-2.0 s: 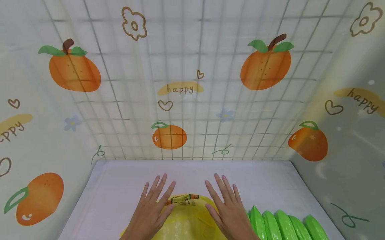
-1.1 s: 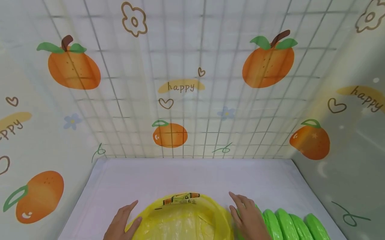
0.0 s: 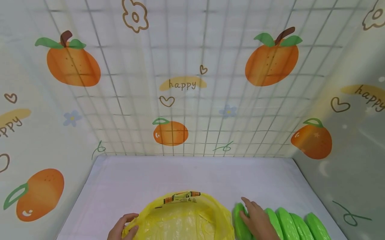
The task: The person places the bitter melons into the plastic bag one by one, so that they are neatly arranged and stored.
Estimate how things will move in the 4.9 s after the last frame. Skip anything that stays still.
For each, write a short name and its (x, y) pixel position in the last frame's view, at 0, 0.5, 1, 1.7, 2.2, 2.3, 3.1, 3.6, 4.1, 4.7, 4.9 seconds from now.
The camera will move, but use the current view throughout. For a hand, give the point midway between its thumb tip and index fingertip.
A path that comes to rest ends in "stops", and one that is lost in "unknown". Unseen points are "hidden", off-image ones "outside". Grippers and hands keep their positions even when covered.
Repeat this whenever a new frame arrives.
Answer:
green bitter melon: (242, 222) (239, 221) (239, 220) (242, 213) (237, 209) (236, 209) (216, 213) (206, 215) (193, 221) (174, 224) (169, 223)
right hand: (250, 201) (244, 203) (245, 202) (247, 194) (243, 189) (242, 189) (222, 193) (212, 196) (201, 201) (186, 205) (182, 204)

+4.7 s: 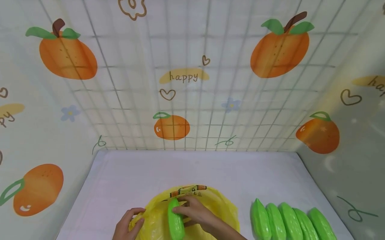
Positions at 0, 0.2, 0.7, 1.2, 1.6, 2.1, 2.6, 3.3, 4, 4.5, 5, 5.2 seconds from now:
green bitter melon: (176, 219) (171, 219) (160, 221) (157, 222) (157, 223) (161, 222) stops
right hand: (188, 200) (184, 200) (176, 202) (172, 203) (173, 203) (176, 202) (183, 201) (225, 193) (262, 195) (268, 198) (267, 201) (266, 201)

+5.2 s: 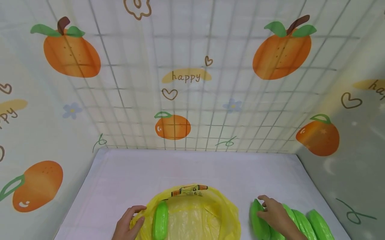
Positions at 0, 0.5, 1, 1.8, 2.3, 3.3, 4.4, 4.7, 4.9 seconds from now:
green bitter melon: (260, 220) (257, 219) (257, 219) (258, 217) (256, 215) (242, 210) (219, 215) (210, 217) (206, 217)
right hand: (266, 202) (261, 204) (261, 205) (261, 201) (261, 197) (249, 191) (226, 196) (218, 198) (214, 198)

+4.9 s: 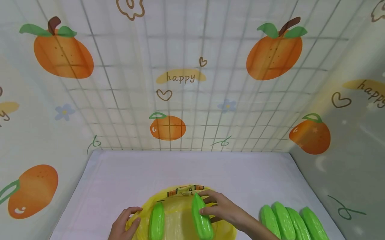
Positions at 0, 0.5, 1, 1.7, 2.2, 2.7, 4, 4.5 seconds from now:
green bitter melon: (202, 217) (191, 219) (182, 220) (170, 221) stops
right hand: (210, 198) (201, 201) (195, 202) (183, 204) (182, 205) (184, 204) (227, 192) (256, 190)

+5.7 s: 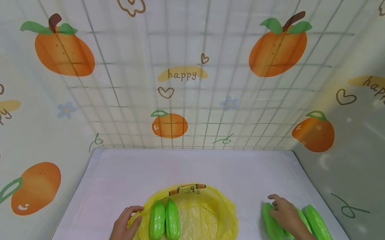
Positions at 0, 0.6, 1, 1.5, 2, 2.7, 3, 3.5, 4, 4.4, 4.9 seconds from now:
green bitter melon: (272, 222) (269, 221) (268, 221) (268, 221) (266, 219) (265, 217) (263, 216) (256, 212) (245, 208) (237, 206) (224, 207)
right hand: (277, 200) (272, 203) (270, 203) (270, 204) (268, 201) (266, 199) (264, 197) (257, 192) (248, 188) (242, 186) (230, 186)

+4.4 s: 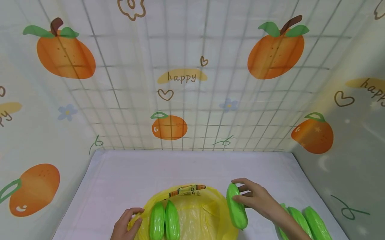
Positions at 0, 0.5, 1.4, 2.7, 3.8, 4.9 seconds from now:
green bitter melon: (236, 207) (224, 208) (202, 217) (186, 216) (185, 222) (185, 221)
right hand: (241, 187) (229, 187) (208, 197) (197, 197) (197, 200) (222, 193)

